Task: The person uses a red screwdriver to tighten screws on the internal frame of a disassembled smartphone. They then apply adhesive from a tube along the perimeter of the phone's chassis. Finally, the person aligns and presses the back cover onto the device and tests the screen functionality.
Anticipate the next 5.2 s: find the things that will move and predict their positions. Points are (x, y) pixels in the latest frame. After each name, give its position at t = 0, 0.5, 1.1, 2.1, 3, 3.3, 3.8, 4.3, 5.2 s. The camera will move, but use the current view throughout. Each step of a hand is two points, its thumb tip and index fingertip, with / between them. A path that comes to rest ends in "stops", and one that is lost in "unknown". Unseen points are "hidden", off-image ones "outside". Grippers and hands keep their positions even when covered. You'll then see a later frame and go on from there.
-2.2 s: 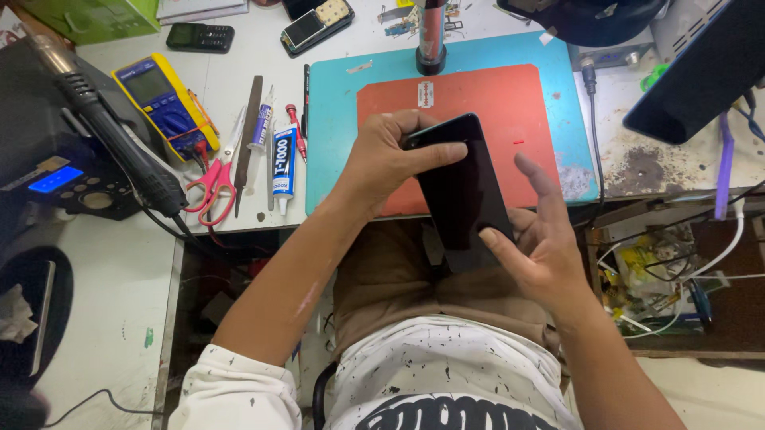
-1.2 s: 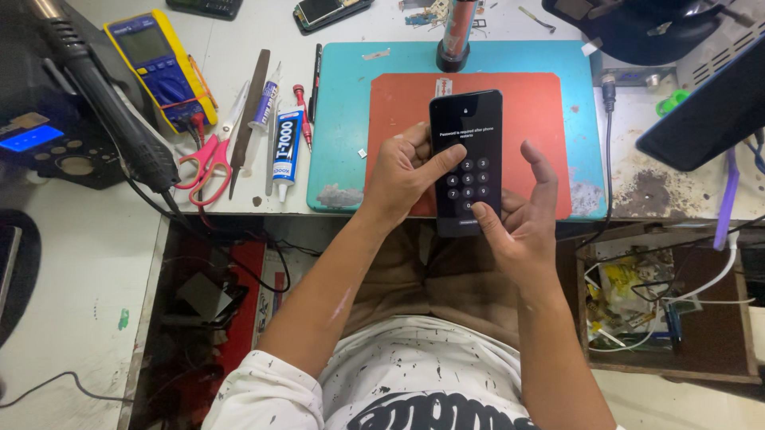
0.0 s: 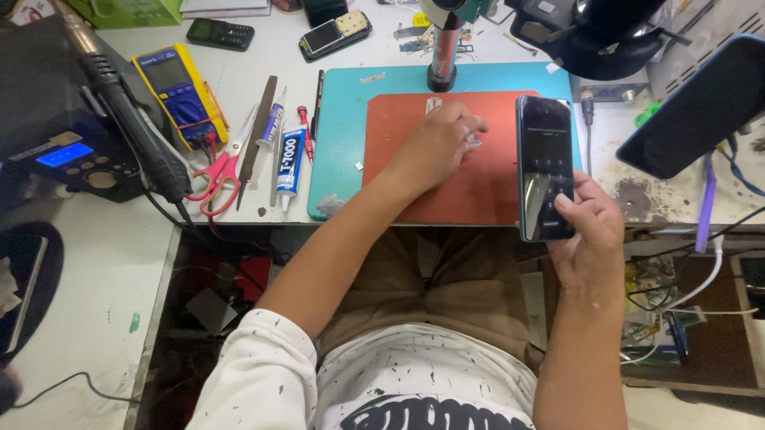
blue-edged smartphone with passcode screen: (546, 168) (508, 174) (465, 183) (455, 193) (470, 186) (480, 191) (523, 140) (512, 147) (511, 147)
small SIM card tray: (473, 141) (458, 137) (433, 132) hidden hidden hidden hidden hidden hidden
left hand: (476, 147)/(477, 138) (456, 122)/(458, 110) (427, 139)/(430, 116) (406, 128)/(422, 129) (429, 224)/(392, 158) (443, 185)/(434, 162) (475, 136)/(475, 115) (466, 144)/(462, 133) (465, 142)/(455, 133)
right hand: (563, 199)/(552, 164) (517, 208)/(519, 170) (477, 217)/(467, 174) (466, 229)/(464, 178) (480, 225)/(489, 175) (512, 204)/(533, 173) (573, 147)/(586, 126) (569, 148)/(576, 138) (554, 151)/(569, 153)

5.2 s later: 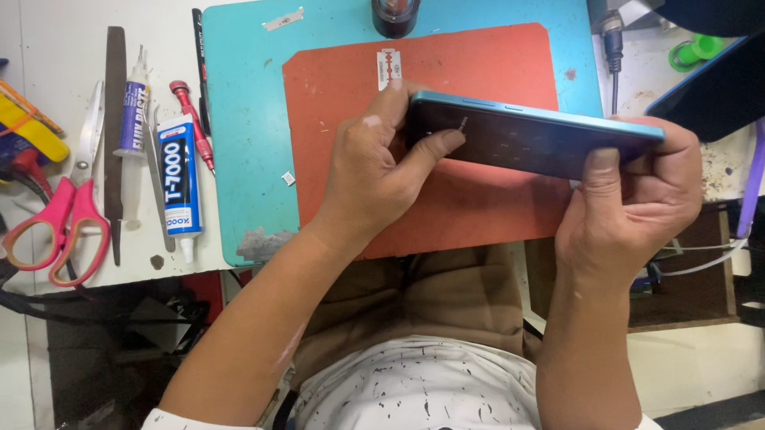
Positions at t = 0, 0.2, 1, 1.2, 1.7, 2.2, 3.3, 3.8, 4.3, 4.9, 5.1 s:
blue-edged smartphone with passcode screen: (532, 137) (530, 142) (504, 139) (508, 133) (516, 128) (534, 133) (453, 191) (454, 190) (454, 189) (443, 191) (437, 198)
left hand: (457, 133)/(440, 116) (453, 138)/(437, 119) (406, 89)/(442, 92) (406, 88)/(454, 114) (401, 78)/(453, 108) (451, 129)/(435, 59) (378, 198)/(366, 178) (379, 204)/(363, 181) (380, 201)/(363, 178) (374, 200)/(366, 176) (369, 201)/(364, 168)
right hand: (602, 141)/(624, 142) (601, 143)/(619, 142) (641, 148)/(594, 119) (647, 133)/(595, 112) (696, 161)/(597, 120) (587, 162)/(643, 99) (508, 199)/(536, 172) (510, 197)/(537, 175) (505, 196)/(533, 164) (494, 196)/(519, 156) (492, 204)/(504, 164)

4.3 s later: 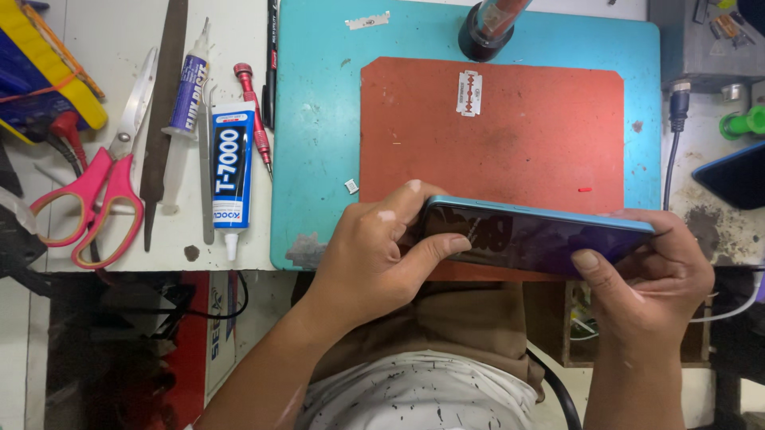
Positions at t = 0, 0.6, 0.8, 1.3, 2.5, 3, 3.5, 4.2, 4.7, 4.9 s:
blue-edged smartphone with passcode screen: (535, 238) (526, 238) (518, 245) (508, 242) (528, 275) (652, 255) (651, 250) (658, 250) (667, 245) (663, 243)
left hand: (461, 242)/(442, 212) (457, 240)/(449, 212) (454, 242)/(449, 204) (443, 239)/(441, 183) (523, 269)/(531, 237) (678, 234)/(687, 201) (680, 226)/(678, 198) (664, 220)/(679, 193) (650, 198)/(658, 183) (645, 194)/(653, 179)
right hand: (581, 250)/(613, 221) (573, 249)/(603, 212) (569, 258)/(585, 217) (558, 254)/(567, 215) (523, 330)/(536, 282) (610, 311)/(641, 263) (614, 303)/(636, 255) (625, 309)/(650, 258) (704, 242)/(729, 198) (700, 231)/(716, 196)

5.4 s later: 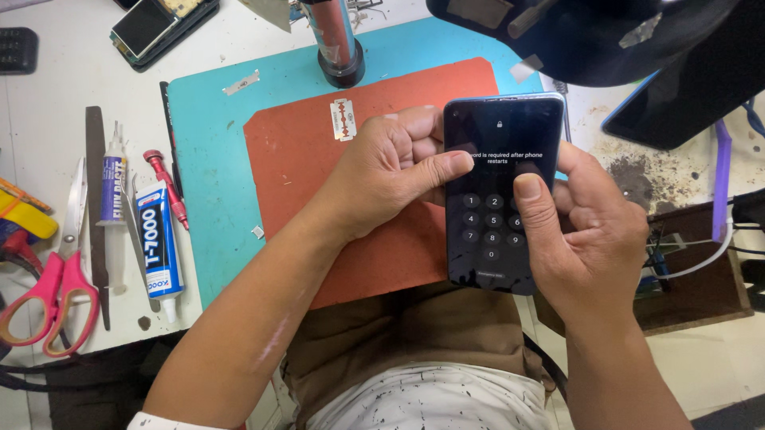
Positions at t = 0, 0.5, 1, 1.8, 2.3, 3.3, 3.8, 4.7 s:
blue-edged smartphone with passcode screen: (500, 195) (491, 199) (490, 204) (491, 206) (489, 207) (486, 205) (493, 207) (480, 196)
left hand: (466, 159)/(482, 142) (477, 163)/(473, 157) (475, 171)/(470, 164) (483, 170)/(478, 160) (482, 168)/(474, 162) (481, 167)/(473, 162) (483, 172)/(488, 151) (481, 147)/(476, 144)
right hand: (523, 177)/(527, 138) (521, 164)/(509, 162) (519, 170)/(508, 167) (515, 171)/(507, 170) (540, 169)/(510, 162) (524, 172)/(504, 165) (531, 183)/(518, 167) (530, 116)/(510, 121)

